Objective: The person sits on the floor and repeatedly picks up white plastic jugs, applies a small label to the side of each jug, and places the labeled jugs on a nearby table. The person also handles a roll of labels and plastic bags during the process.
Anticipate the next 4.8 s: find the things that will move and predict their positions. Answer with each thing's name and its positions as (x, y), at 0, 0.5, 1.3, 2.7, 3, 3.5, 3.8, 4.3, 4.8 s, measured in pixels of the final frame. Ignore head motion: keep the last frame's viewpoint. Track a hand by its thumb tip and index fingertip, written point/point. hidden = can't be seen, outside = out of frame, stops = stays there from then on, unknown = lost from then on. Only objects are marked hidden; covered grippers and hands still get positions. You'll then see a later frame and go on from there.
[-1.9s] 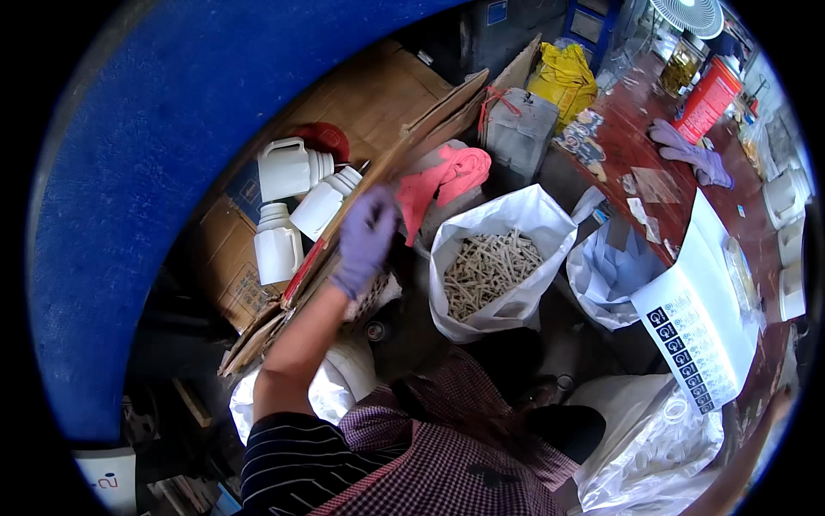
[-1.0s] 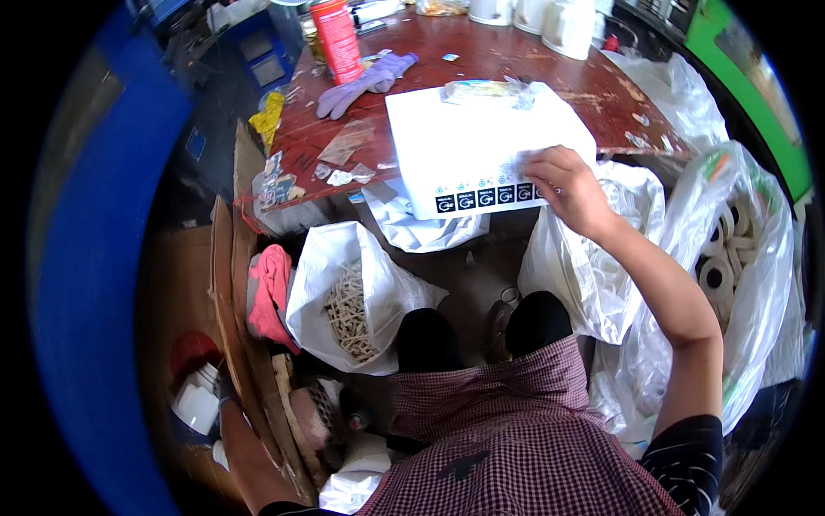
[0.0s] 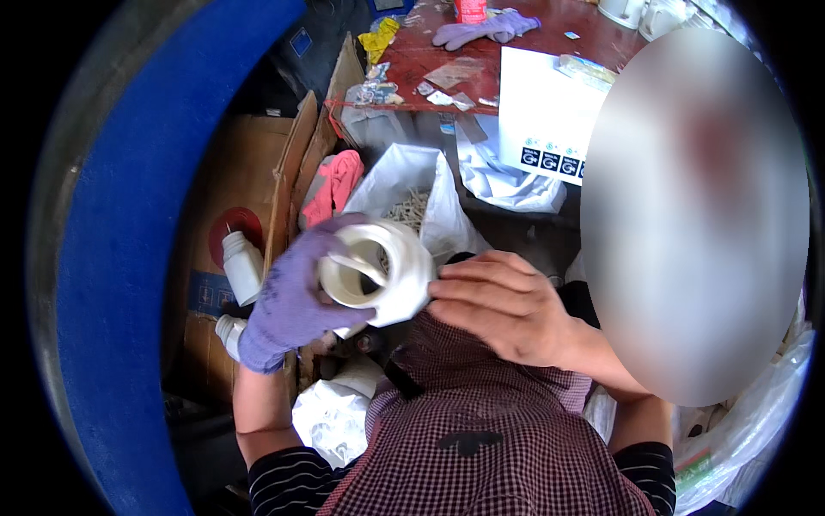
white plastic jug: (380, 271) (443, 360) (363, 192) (493, 281) (512, 280) (530, 320) (514, 294) (526, 295) (534, 282)
round white jug base cap: hidden hidden hidden hidden hidden (738, 359) (735, 345) (618, 261) (607, 261)
white plastic sprue stick: (358, 267) (442, 350) (442, 190) hidden hidden hidden hidden hidden hidden
translucent white sealing ring: hidden hidden (660, 225) (519, 302) hidden hidden hidden hidden hidden
left hand: (377, 314)/(352, 261) (433, 402)/(500, 313) (368, 214)/(297, 156) (533, 328)/(531, 270) (513, 308)/(507, 243) (480, 321)/(482, 269) (460, 284)/(459, 262) (500, 328)/(490, 294) (461, 326)/(448, 276)
right hand: (465, 325)/(445, 302) (442, 398)/(448, 374) (647, 232)/(646, 231) (525, 322)/(518, 315) (545, 314)/(531, 291) (742, 359)/(754, 369) (732, 351)/(739, 357) (623, 284)/(632, 253) (622, 295)/(612, 255)

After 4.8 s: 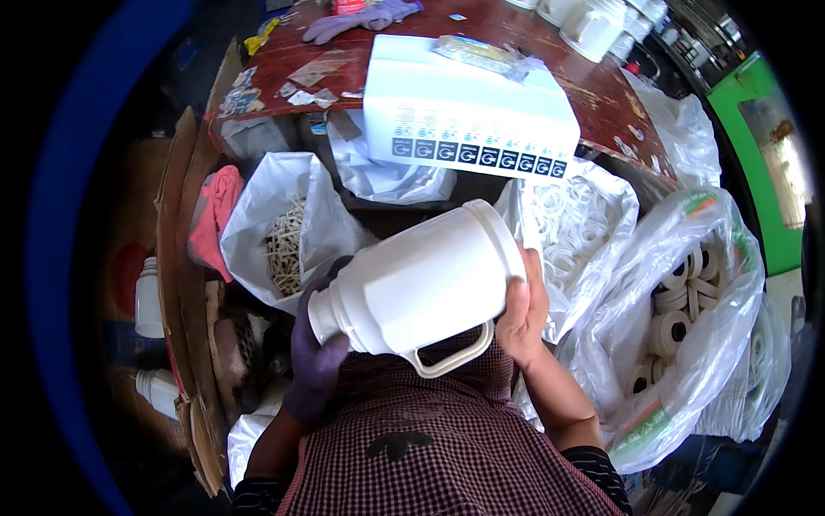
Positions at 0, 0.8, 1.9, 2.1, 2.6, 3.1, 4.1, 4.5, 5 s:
white plastic jug: (419, 284) (455, 299) (422, 311) stops
round white jug base cap: (500, 248) (494, 242) (421, 266) (424, 264) stops
black and white sticker label: (558, 164) (558, 164) (558, 164) (558, 158) (490, 320) (437, 341) (432, 322) stops
left hand: (352, 342)/(332, 289) (409, 378)/(394, 333) (378, 290)/(368, 269) (377, 284)/(369, 261) (374, 293)/(369, 265) (432, 363)/(429, 359) (429, 340)/(428, 348) stops
right hand: (522, 282)/(505, 239) (508, 231)/(484, 230) (565, 138)/(567, 130) (567, 138)/(569, 132) (506, 310)/(508, 307) (450, 322)/(450, 318) (439, 296)/(444, 294) (435, 298)/(458, 295) (429, 314)/(464, 295)

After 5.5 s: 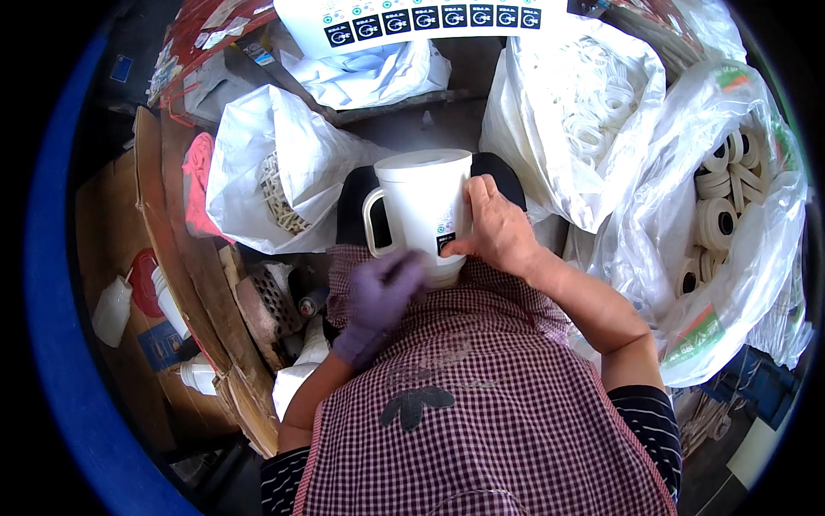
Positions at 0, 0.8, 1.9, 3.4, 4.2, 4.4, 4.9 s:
white plastic jug: (423, 213) (442, 212) outside outside stops
white plastic jug: (170, 303) (170, 303) (164, 316) (338, 307) (252, 230) (195, 194) (393, 206)
round white jug base cap: (421, 160) (444, 151) hidden hidden hidden hidden hidden
left hand: (420, 262)/(419, 249) (393, 223)/(389, 196) (165, 282)/(155, 280) (334, 370)/(331, 251) (289, 256)/(226, 209) (218, 208)/(147, 186) (427, 241)/(371, 172)
right hand: (451, 249)/(471, 189) (414, 230)/(365, 217) outside (345, 350)/(314, 321) (355, 300)/(312, 289) (510, 96)/(507, 82) (580, 82)/(579, 77)

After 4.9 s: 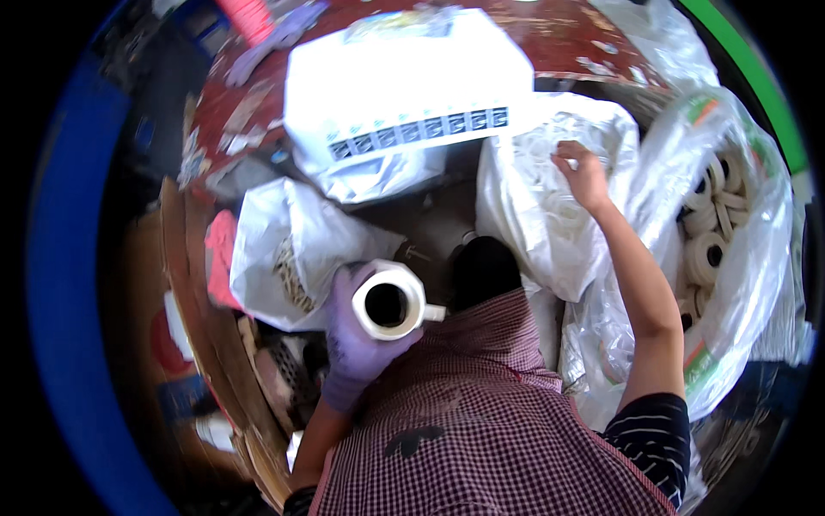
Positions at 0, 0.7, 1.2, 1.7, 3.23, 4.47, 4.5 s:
white plastic jug: (391, 301) (376, 305) (380, 303) (380, 297) (320, 289) (394, 308) (394, 306)
round white jug base cap: hidden hidden hidden hidden (453, 358) (466, 281) (465, 284)
translucent white sealing ring: (563, 157) (417, 305) (414, 308) hidden hidden hidden hidden
left hand: (422, 325)/(373, 270) (442, 332)/(403, 273) (442, 330)/(403, 275) (407, 316)/(353, 257) (331, 340)/(291, 315) (378, 371)/(344, 285) (365, 358)/(317, 261)
right hand: (556, 158)/(556, 153) (424, 323)/(420, 317) (425, 324)/(422, 321) (438, 306)/(416, 283) (473, 378)/(456, 348) (451, 246)/(431, 269) (457, 248)/(434, 268)

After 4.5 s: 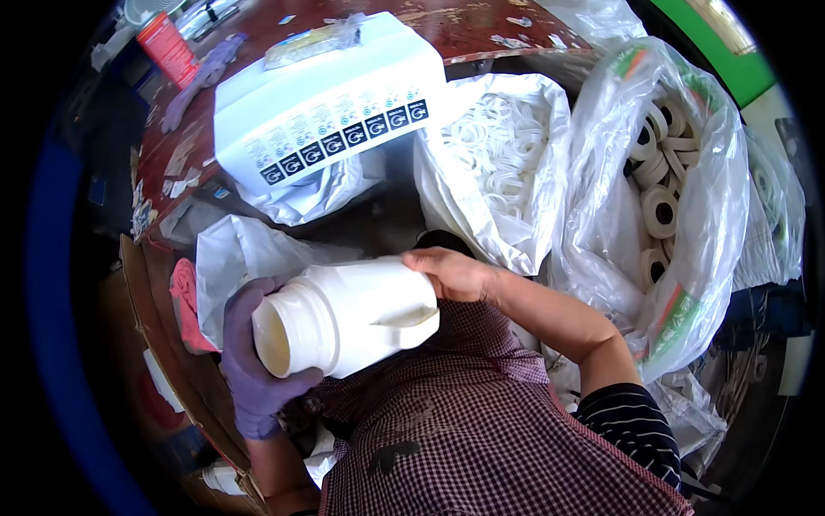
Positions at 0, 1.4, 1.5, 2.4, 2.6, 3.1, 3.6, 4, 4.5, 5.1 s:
white plastic jug: (351, 316) (368, 310) (371, 302) (385, 302) (391, 304) (386, 304) stops
round white jug base cap: (420, 281) hidden hidden (366, 254) (375, 253) (372, 252) (370, 257) stops
black and white sticker label: (416, 106) (416, 106) (416, 106) (404, 113) (430, 231) (425, 303) (411, 326) (397, 309) stops
left hand: (329, 370)/(264, 285) (348, 260)/(312, 228) (338, 263)/(308, 237) (411, 360)/(397, 347) (412, 364)/(399, 354) (394, 356)/(381, 342) (424, 352)/(419, 342) (404, 331)/(415, 339) (405, 325)/(414, 342) (405, 323)/(416, 338)
right hand: (404, 248)/(386, 272) (464, 126)/(464, 120) (446, 123)/(443, 114) (431, 146)/(428, 139) (447, 221)/(446, 216) (431, 280)/(434, 278) (413, 306)/(415, 304) (392, 284)/(397, 279) (389, 279)/(395, 274) (388, 278)/(397, 273)

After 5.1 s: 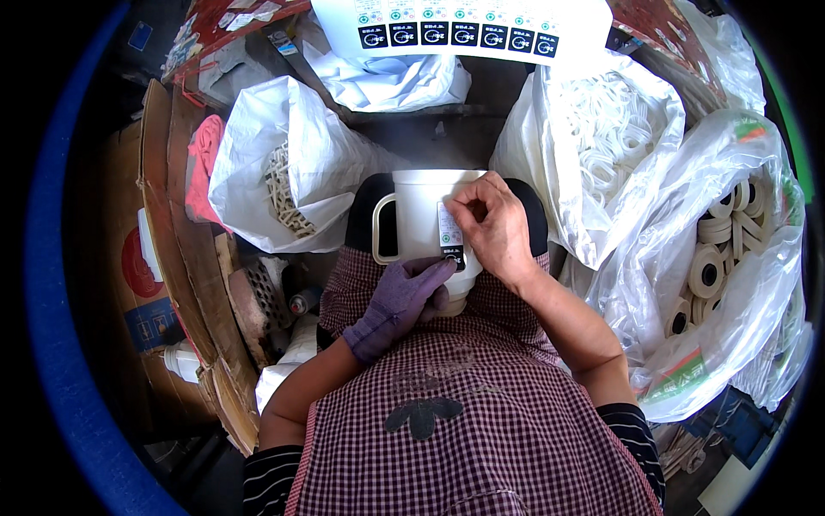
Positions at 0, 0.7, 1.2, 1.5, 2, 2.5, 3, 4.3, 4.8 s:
white plastic jug: (432, 232) (432, 236) (437, 235) (440, 237) (445, 237) hidden outside hidden hidden
white plastic jug: (148, 245) (148, 245) (148, 245) (148, 245) (148, 245) (148, 245) (148, 245) (133, 226) (361, 190)
black and white sticker label: (451, 236) (451, 247) (447, 240) (448, 241) (543, 146) (654, 32) hidden hidden hidden
left hand: (453, 263)/(453, 282) (453, 268)/(456, 273) (441, 294)/(448, 297) (386, 231)/(383, 191) (367, 225)/(388, 204) (355, 230)/(359, 214) (364, 233)/(375, 218) (152, 272)/(151, 262) (232, 257)/(257, 208)
right hand: (453, 207)/(465, 205) (444, 227)/(480, 200) (442, 261)/(474, 214) (448, 239)/(488, 215) (424, 268)/(394, 258) (746, 51)/(721, 48) outside (501, 63)/(481, 41) (442, 180)/(407, 198)

